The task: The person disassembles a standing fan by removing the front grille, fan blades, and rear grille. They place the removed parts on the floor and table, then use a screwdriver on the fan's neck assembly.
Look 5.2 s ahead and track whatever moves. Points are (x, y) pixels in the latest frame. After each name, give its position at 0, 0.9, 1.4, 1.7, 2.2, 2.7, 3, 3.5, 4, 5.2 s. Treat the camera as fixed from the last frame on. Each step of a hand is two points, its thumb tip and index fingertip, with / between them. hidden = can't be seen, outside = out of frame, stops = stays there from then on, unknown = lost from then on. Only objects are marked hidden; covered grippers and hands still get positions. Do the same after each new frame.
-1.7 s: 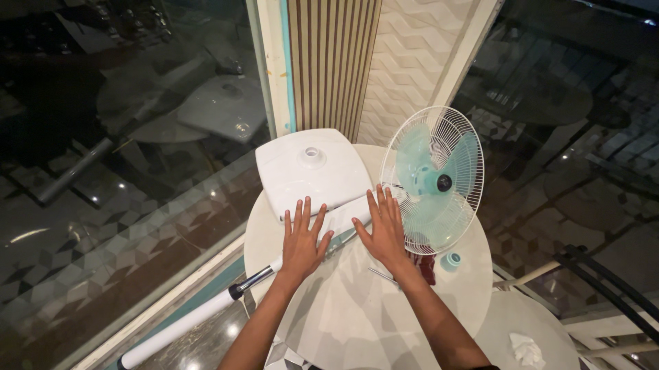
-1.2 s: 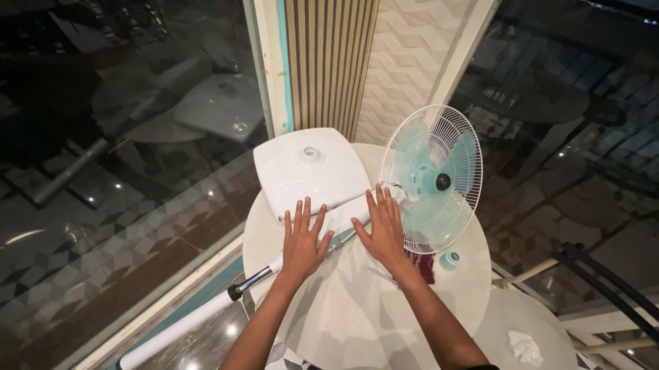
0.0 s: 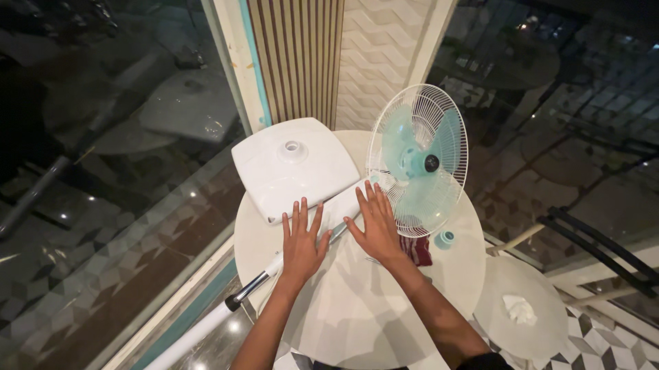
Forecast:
maroon striped cloth: (416, 248) (416, 248) (416, 248) (416, 248) (416, 248) (416, 248) (416, 248) (428, 253) (416, 254) (463, 268)
green-handled screwdriver: (410, 273) (410, 273) (410, 273) (410, 273) (410, 273) (410, 273) (424, 283) (439, 289) (423, 292) (452, 296)
left hand: (330, 232)/(319, 203) (362, 243)/(355, 214) (398, 244)/(393, 216) (416, 252)/(410, 224) (427, 273)/(413, 241) (441, 272)/(417, 244) (451, 282)/(425, 256) (457, 289)/(442, 261) (428, 291)/(438, 276) (460, 293)/(464, 275)
right hand: (346, 218)/(359, 187) (368, 239)/(382, 209) (407, 242)/(420, 214) (435, 245)/(444, 221) (453, 249)/(457, 227) (461, 245)/(461, 226) (473, 242)/(472, 224) (458, 253)/(460, 240) (445, 263)/(441, 250) (473, 270)/(472, 257)

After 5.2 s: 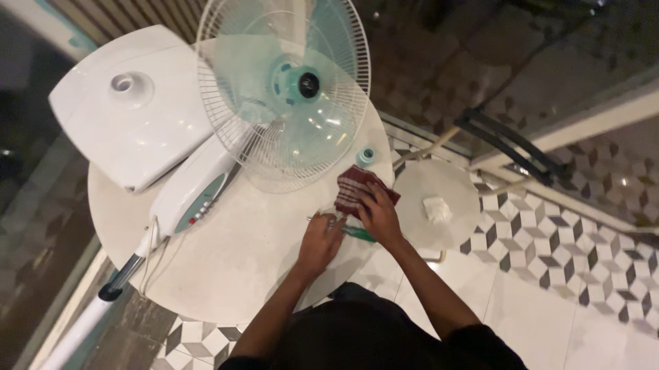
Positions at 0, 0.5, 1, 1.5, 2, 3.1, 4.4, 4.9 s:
white standing fan with pole and rear grille: (214, 159) (214, 159) (214, 159) (175, 172) (164, 182) (149, 204) (135, 199) (135, 199)
translucent teal fan blades: (295, 83) (295, 83) (295, 83) (277, 88) (267, 105) (255, 136) (251, 127) (251, 127)
black blade cap: (308, 85) (308, 85) (308, 85) (290, 90) (285, 107) (277, 139) (271, 130) (271, 128)
green-handled screwdriver: (346, 228) (319, 222) stops
left hand: (342, 236)/(344, 218) (256, 185)/(235, 164) (208, 146)/(160, 116) (211, 150)/(203, 127) (203, 166)/(194, 143) (189, 204)/(182, 177) (261, 160)/(246, 120) (264, 148)/(247, 117)
right hand: (359, 206)/(358, 191) (289, 195)/(283, 178) (239, 190)/(237, 172) (236, 190)/(223, 171) (226, 206)/(212, 189) (222, 238)/(207, 218) (261, 146)/(269, 121) (260, 144)/(265, 120)

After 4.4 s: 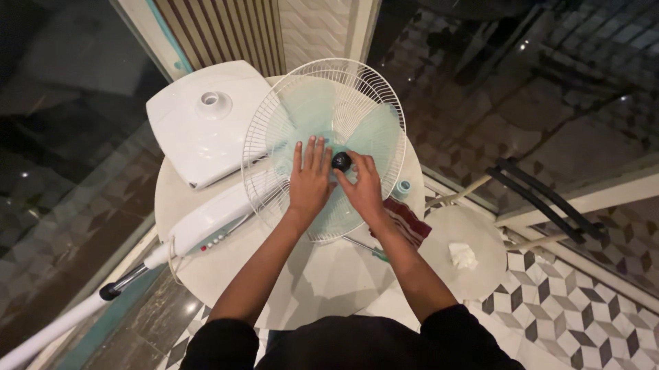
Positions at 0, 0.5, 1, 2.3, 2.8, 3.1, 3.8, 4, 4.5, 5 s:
left hand: (333, 185)/(328, 148) (337, 175)/(329, 146) (339, 175)/(330, 146) (335, 178)/(328, 147) (336, 177)/(330, 146) (329, 174)/(329, 146) (325, 169)/(329, 145) (326, 170)/(329, 145) (333, 173)/(329, 147) (332, 173)/(329, 146)
right hand: (337, 173)/(348, 151) (337, 170)/(346, 150) (341, 170)/(346, 149) (347, 164)/(356, 161) (342, 171)/(350, 153) (343, 171)/(353, 149) stops

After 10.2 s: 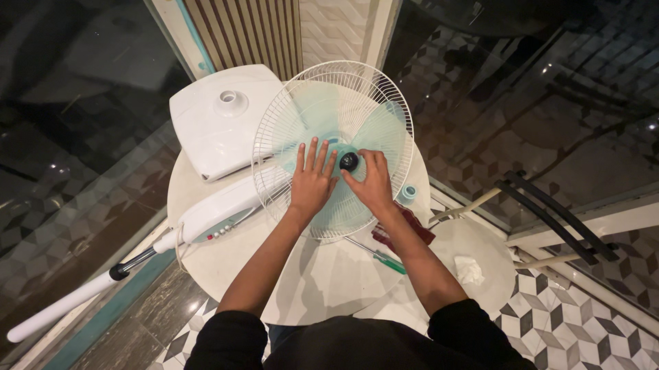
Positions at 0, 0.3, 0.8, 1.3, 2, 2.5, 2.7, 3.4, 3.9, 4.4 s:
black blade cap: (349, 161) (350, 162) (361, 171) (365, 225) (389, 280) (425, 240) (435, 227) (427, 207) stops
maroon striped cloth: (413, 227) (413, 227) (413, 227) (413, 227) (413, 227) (417, 239) (434, 241) (436, 230) stops
left hand: (337, 180)/(334, 151) (336, 181)/(334, 152) (337, 185)/(334, 155) (343, 246)/(347, 220) (354, 290)/(364, 265) (401, 262)/(406, 241) (421, 253)/(425, 227) (422, 241)/(420, 218) (423, 240)/(422, 217) (427, 240)/(425, 216)
right hand: (344, 172)/(358, 153) (344, 172)/(359, 157) (354, 181)/(371, 168) (352, 232)/(371, 223) (373, 284)/(394, 276) (422, 249)/(438, 244) (434, 233)/(451, 218) (431, 213)/(441, 197) (432, 211)/(446, 191) (432, 212)/(447, 191)

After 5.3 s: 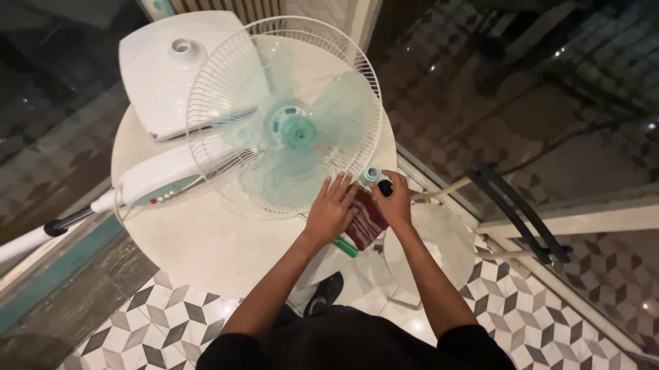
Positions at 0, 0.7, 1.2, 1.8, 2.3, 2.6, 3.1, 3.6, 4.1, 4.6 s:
left hand: (355, 211)/(356, 183) (272, 169)/(273, 131) (275, 166)/(270, 124) (280, 169)/(274, 127) (279, 171)/(276, 130) (281, 171)/(278, 131) (283, 170)/(278, 130) (283, 170)/(278, 129) (285, 172)/(277, 132) (280, 158)/(257, 141)
right hand: (372, 185)/(384, 172) (300, 142)/(310, 139) (295, 137)/(300, 144) (295, 138)/(294, 147) (295, 142)/(312, 133) (291, 134)/(296, 97) (297, 138)/(292, 114) (298, 143)/(291, 117) (298, 146)/(293, 118) (301, 141)/(302, 119)

